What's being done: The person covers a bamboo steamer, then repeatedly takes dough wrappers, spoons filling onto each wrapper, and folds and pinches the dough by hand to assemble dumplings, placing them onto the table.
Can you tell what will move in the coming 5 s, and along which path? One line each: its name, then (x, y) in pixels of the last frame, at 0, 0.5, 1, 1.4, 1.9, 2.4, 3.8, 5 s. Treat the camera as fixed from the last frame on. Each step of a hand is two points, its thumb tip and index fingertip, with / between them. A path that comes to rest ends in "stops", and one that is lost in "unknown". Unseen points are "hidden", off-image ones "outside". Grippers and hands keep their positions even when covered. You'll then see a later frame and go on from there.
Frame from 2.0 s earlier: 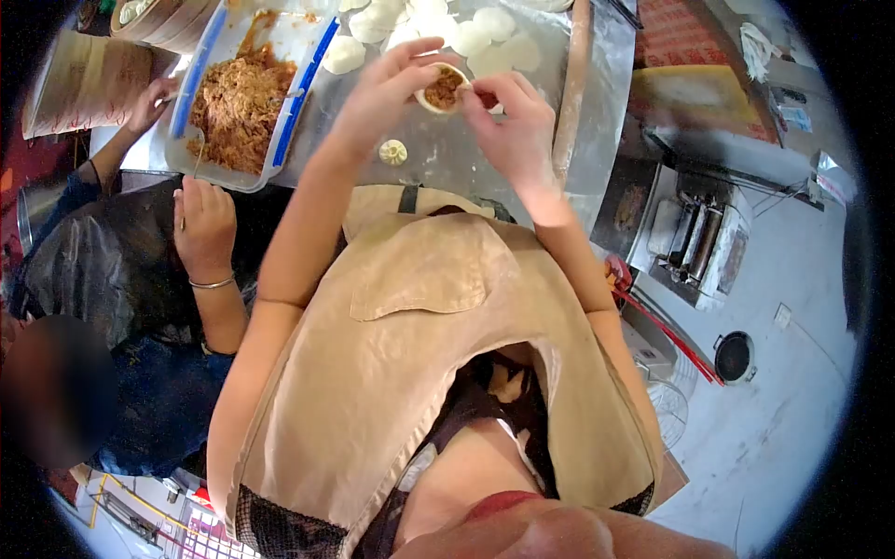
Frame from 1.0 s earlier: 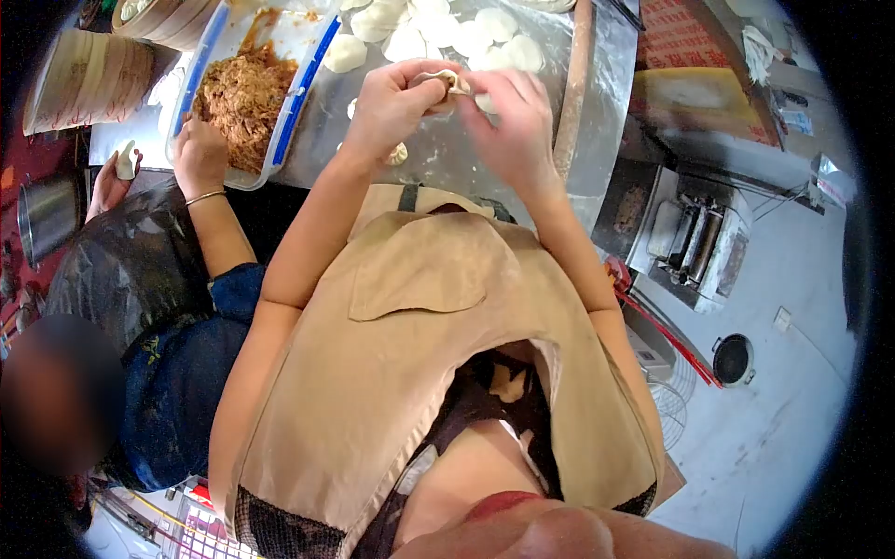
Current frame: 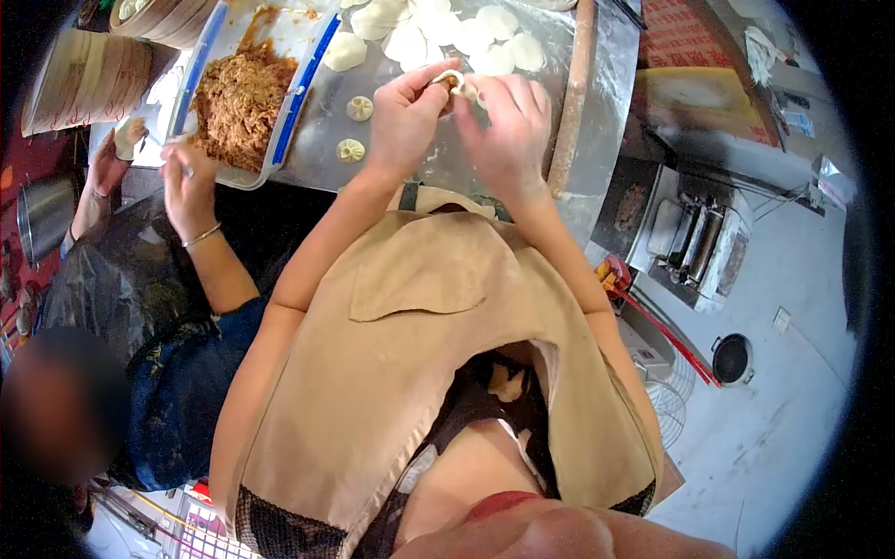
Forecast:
dough wrapper dumpling: (450, 89) (453, 100) (436, 103) (438, 95) (434, 97) (433, 102) (445, 129) hidden
left hand: (444, 81)/(457, 62) (444, 77)/(463, 81) (422, 61)/(456, 90) (427, 48)/(461, 88) (397, 48)/(458, 84) (419, 49)/(465, 88) (401, 70)/(405, 70) (321, 104)/(383, 88)
right hand: (466, 96)/(474, 98) (465, 109)/(475, 112) (450, 108)/(459, 114) (455, 98)/(463, 102) (454, 104)/(457, 106) (457, 105)/(459, 105) (453, 135)/(464, 137) (401, 104)/(397, 101)

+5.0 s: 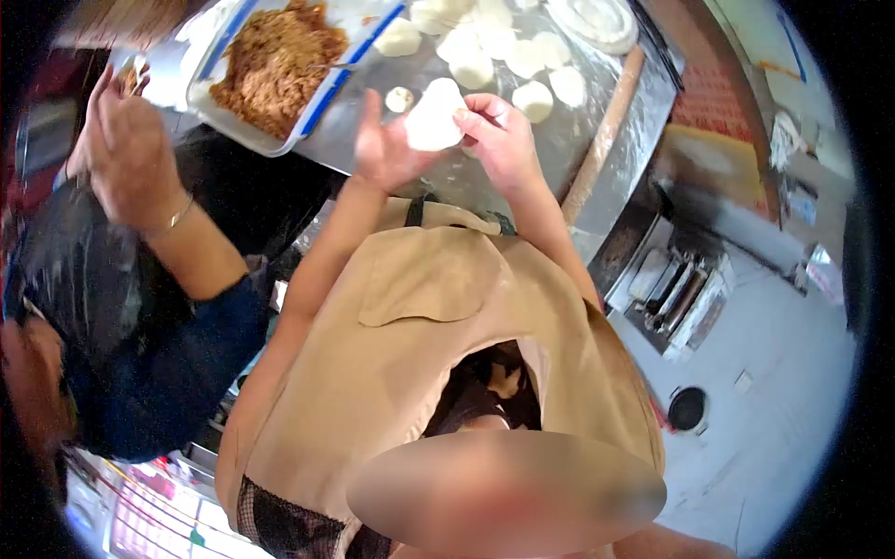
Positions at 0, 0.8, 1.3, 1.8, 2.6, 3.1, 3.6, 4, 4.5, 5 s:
dough wrapper dumpling: (435, 116) (298, 159) (316, 165) (311, 161) (312, 171) (324, 111) (324, 137) (318, 151) (302, 145) (302, 145)
long metal spoon: hidden hidden hidden (314, 85) (294, 96) (356, 115) (321, 60) (303, 78) stops
left hand: (377, 90)/(443, 91) (284, 171)/(298, 136) (294, 167)/(316, 136) (294, 163)/(313, 135) (297, 172)/(305, 146) (286, 115)/(308, 87) (296, 130)/(314, 111) (291, 148)/(307, 129) (273, 143)/(291, 122) (275, 144)/(291, 124)
right hand: (462, 114)/(456, 110) (336, 66)/(334, 66) (329, 84)/(323, 85) (326, 70)/(329, 72) (310, 73)/(312, 78) (425, 135)/(398, 117) (371, 76)/(359, 66) (331, 86)/(327, 81) (342, 67)/(339, 70) (323, 67)/(324, 71)

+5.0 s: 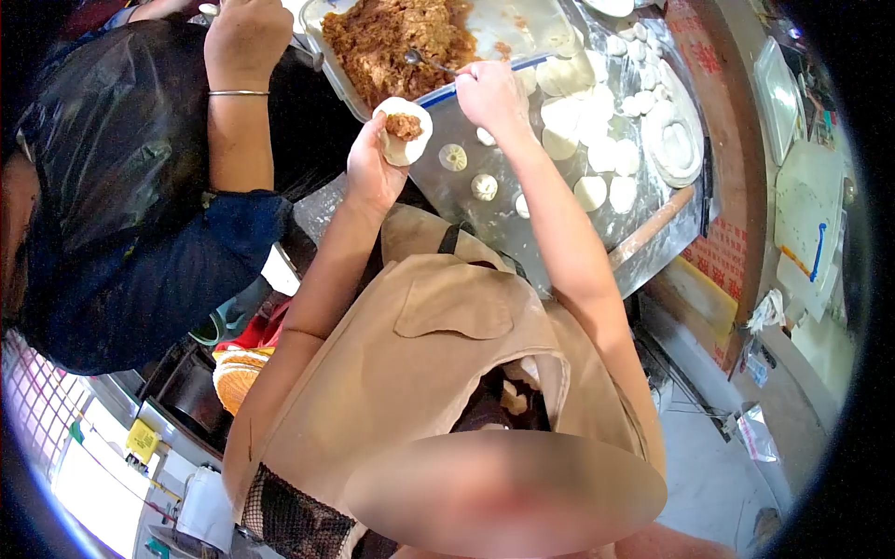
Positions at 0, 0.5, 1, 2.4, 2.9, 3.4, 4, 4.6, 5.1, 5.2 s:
dough wrapper dumpling: (401, 130) (396, 113) (474, 87) (580, 196) (597, 235) (592, 248) (622, 247) (612, 235) stops
long metal spoon: (441, 67) (463, 73) (517, 125) hidden hidden hidden hidden hidden hidden hidden
left hand: (378, 114)/(401, 104) (369, 97)/(395, 84) (429, 56)/(472, 54) (592, 177)/(595, 170) (606, 226)/(606, 221) (601, 238)/(603, 230) (621, 234)/(630, 226) (619, 232)/(623, 223) (602, 233)/(607, 225) (601, 234)/(603, 226)
right hand: (466, 74)/(460, 76) (499, 105)/(491, 98) (547, 197)/(547, 174) (609, 210)/(610, 202) (626, 250)/(629, 244) (613, 263)/(618, 258) (625, 268)/(626, 265) (621, 263)/(629, 262) (610, 259)/(615, 263) (608, 258)/(615, 260)

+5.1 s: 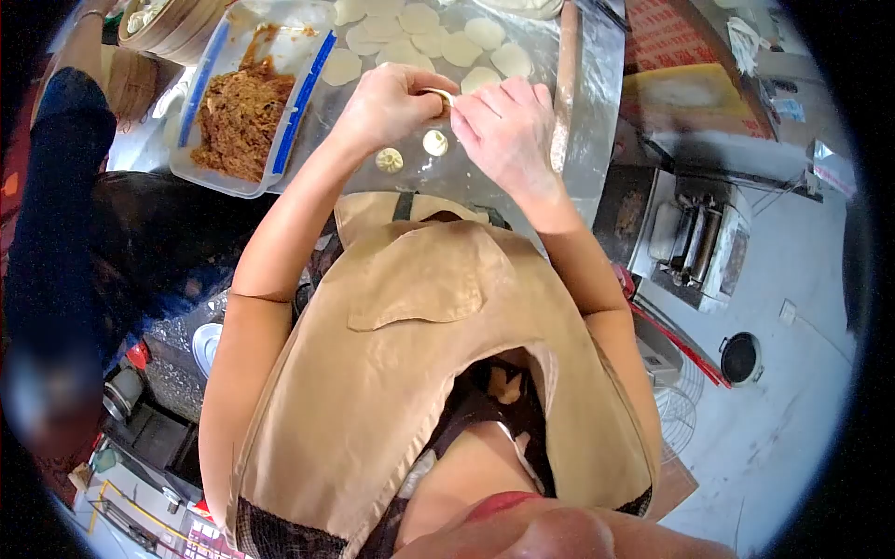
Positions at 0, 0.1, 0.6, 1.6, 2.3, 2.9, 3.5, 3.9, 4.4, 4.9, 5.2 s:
dough wrapper dumpling: (438, 102) (438, 100) (433, 99) (432, 116) (435, 105) (442, 101) (430, 111) (431, 113) (434, 115) (434, 124) (437, 125)
left hand: (437, 100)/(447, 91) (435, 102)/(443, 95) (428, 93)/(437, 76) (429, 110)/(440, 103) (436, 97)/(446, 87) (418, 70)/(443, 78) (431, 77)/(454, 104) (408, 60)/(456, 99) (408, 63)/(450, 106) (432, 67)/(454, 112) (431, 73)/(459, 116)
right hand: (459, 111)/(464, 109) (458, 112)/(461, 106) (450, 107)/(459, 112) (455, 126)/(458, 124) (452, 112)/(460, 118) (460, 103)/(468, 108) (451, 113)/(458, 118) (449, 115)/(461, 122) (449, 112)/(456, 111) (448, 124)/(448, 120) (449, 124)/(446, 113)

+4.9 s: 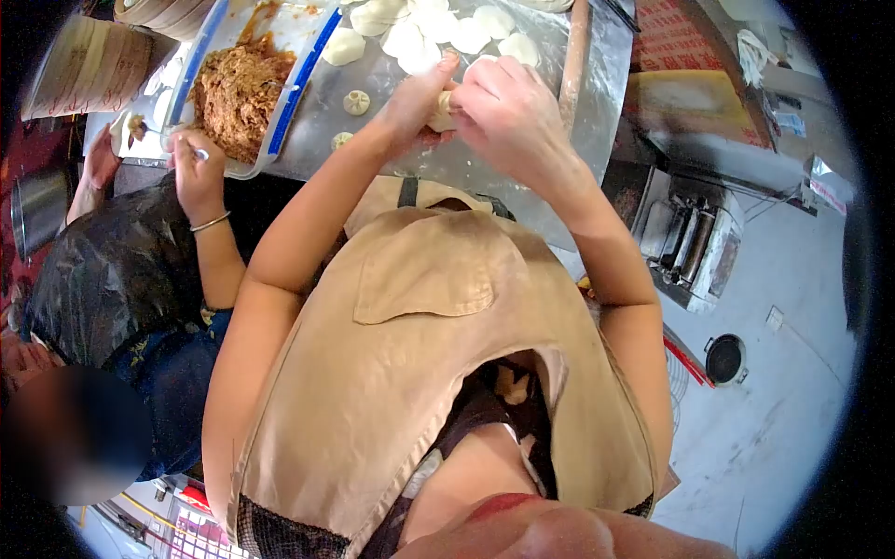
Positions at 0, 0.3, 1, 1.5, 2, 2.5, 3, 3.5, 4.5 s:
dough wrapper dumpling: (443, 110) (445, 112) (475, 120) (452, 128) stops
dough wrapper dumpling: (491, 68) (491, 68) (491, 68) (488, 78) (321, 151) (301, 160) (300, 158) (300, 151) (261, 146)
long metal spoon: hidden hidden hidden hidden (269, 87) (241, 132) (242, 152) (263, 47) (281, 76)
left hand: (449, 52)/(468, 100) (446, 58)/(471, 105) (440, 63)/(451, 76) (488, 80)/(475, 66) (329, 149)/(323, 138) (303, 157)/(303, 137) (301, 155)/(305, 137) (302, 149)/(309, 132) (249, 153)/(261, 125)
right hand: (465, 112)/(466, 108) (466, 112)/(464, 101) (481, 123)/(487, 128) (508, 117)/(509, 112) (298, 102)/(280, 78) (254, 151)/(255, 118) (249, 131)/(252, 134) (289, 21)/(282, 23) (319, 39)/(308, 50)

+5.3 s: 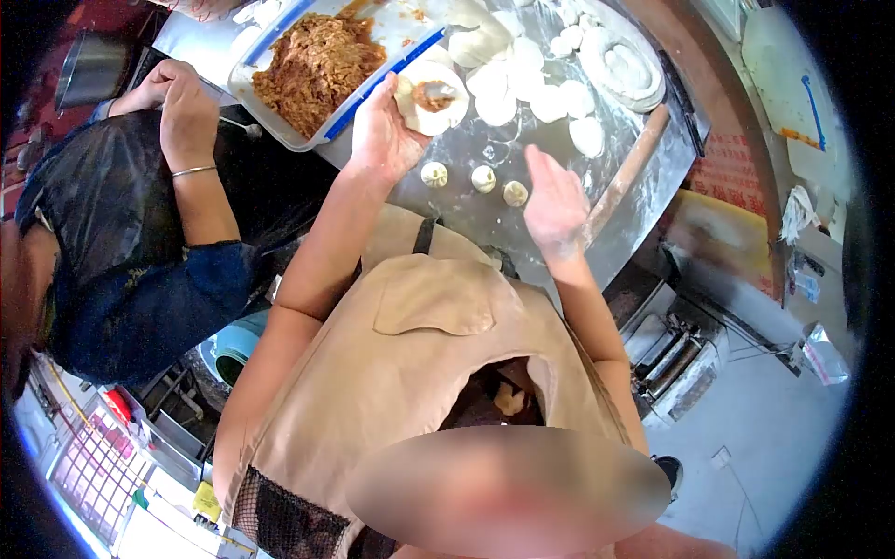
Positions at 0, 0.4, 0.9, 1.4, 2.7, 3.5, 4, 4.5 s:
dough wrapper dumpling: (429, 98) (420, 117) (397, 125) (451, 125) (480, 167) (494, 156) (493, 157) (494, 166)
long metal spoon: (475, 123) (511, 131) (464, 133) hidden hidden hidden hidden hidden
left hand: (390, 75)/(422, 67) (399, 101)/(427, 91) (384, 116)/(407, 101) (456, 116)/(469, 110) (482, 161)/(488, 158) (501, 149)/(512, 135) (495, 153)/(512, 144) (486, 165)/(507, 158)
right hand: (545, 173)/(540, 149) (529, 201)/(528, 175) (491, 150)/(492, 143) (477, 131)/(481, 126) (501, 175)/(505, 176) (519, 172)/(525, 171) (514, 172)/(520, 171) (511, 176)/(515, 179)

